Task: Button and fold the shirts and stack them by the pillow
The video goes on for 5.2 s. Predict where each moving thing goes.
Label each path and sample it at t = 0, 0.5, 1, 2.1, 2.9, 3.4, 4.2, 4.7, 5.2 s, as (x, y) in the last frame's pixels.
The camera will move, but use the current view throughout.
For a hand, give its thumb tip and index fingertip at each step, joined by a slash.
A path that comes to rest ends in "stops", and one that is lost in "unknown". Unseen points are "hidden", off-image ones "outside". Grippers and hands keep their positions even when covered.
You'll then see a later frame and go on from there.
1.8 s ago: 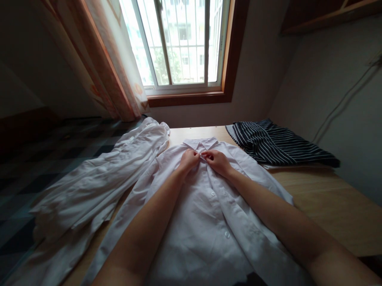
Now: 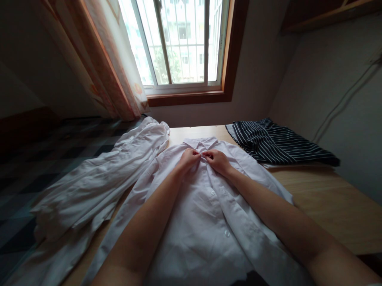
white collared button-up shirt: (207, 203) (207, 203) (206, 202) (207, 201) (204, 187) stops
left hand: (201, 156)/(200, 161) (197, 155)/(197, 151) (201, 155)/(204, 152) (203, 157)/(203, 151) (202, 152)/(201, 145) (195, 155)/(199, 150) (199, 162)/(201, 160) stops
right hand: (205, 156)/(201, 155) (205, 156)/(201, 155) (203, 160)/(205, 155) (211, 159)/(214, 152) (206, 150)/(210, 143) (207, 150)/(210, 143) (205, 160)/(204, 160) stops

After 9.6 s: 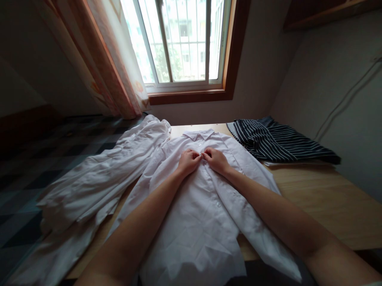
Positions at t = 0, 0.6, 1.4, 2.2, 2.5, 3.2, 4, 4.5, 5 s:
white collared button-up shirt: (204, 183) (203, 183) (203, 183) (202, 174) stops
left hand: (201, 156)/(201, 158) (200, 156)/(201, 158) (198, 153)/(198, 156) (196, 151)/(198, 147) (197, 149)/(201, 145) (203, 165)/(202, 168) stops
right hand: (203, 154)/(203, 158) (203, 154)/(203, 157) (204, 153)/(202, 156) (206, 152)/(207, 146) (210, 145)/(208, 143) (208, 167)/(209, 167) (208, 163)/(209, 164) (209, 166)/(207, 167) (207, 165)/(205, 166)

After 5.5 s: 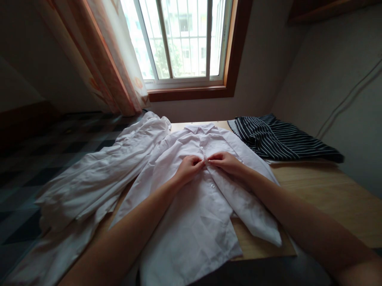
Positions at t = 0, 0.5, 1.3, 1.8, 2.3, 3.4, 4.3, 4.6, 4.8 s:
left hand: (205, 162)/(203, 168) (205, 162)/(203, 168) (205, 158)/(203, 168) (202, 160)/(201, 167) (201, 159)/(200, 166) (205, 162)/(202, 167) (203, 160)/(202, 167) (197, 158)/(198, 155) (198, 162)/(197, 157)

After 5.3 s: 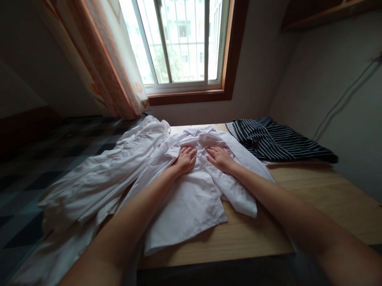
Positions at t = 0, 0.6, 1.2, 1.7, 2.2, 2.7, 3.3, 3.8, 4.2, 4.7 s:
left hand: (195, 157)/(197, 151) (205, 171)/(205, 171) (205, 174)/(203, 175) (207, 171)/(204, 177) (210, 171)/(206, 176) (208, 171)/(206, 175) (209, 171)/(208, 175) (206, 166)/(206, 177) (205, 169)/(204, 177) (206, 170)/(203, 178)
right hand: (207, 157)/(205, 151) (209, 170)/(208, 167) (212, 170)/(215, 172) (215, 172)/(212, 171) (214, 173)/(211, 172) (212, 173)/(208, 173) (210, 171)/(209, 173) (209, 171)/(208, 173) (209, 172)/(207, 174) (206, 170)/(209, 175)

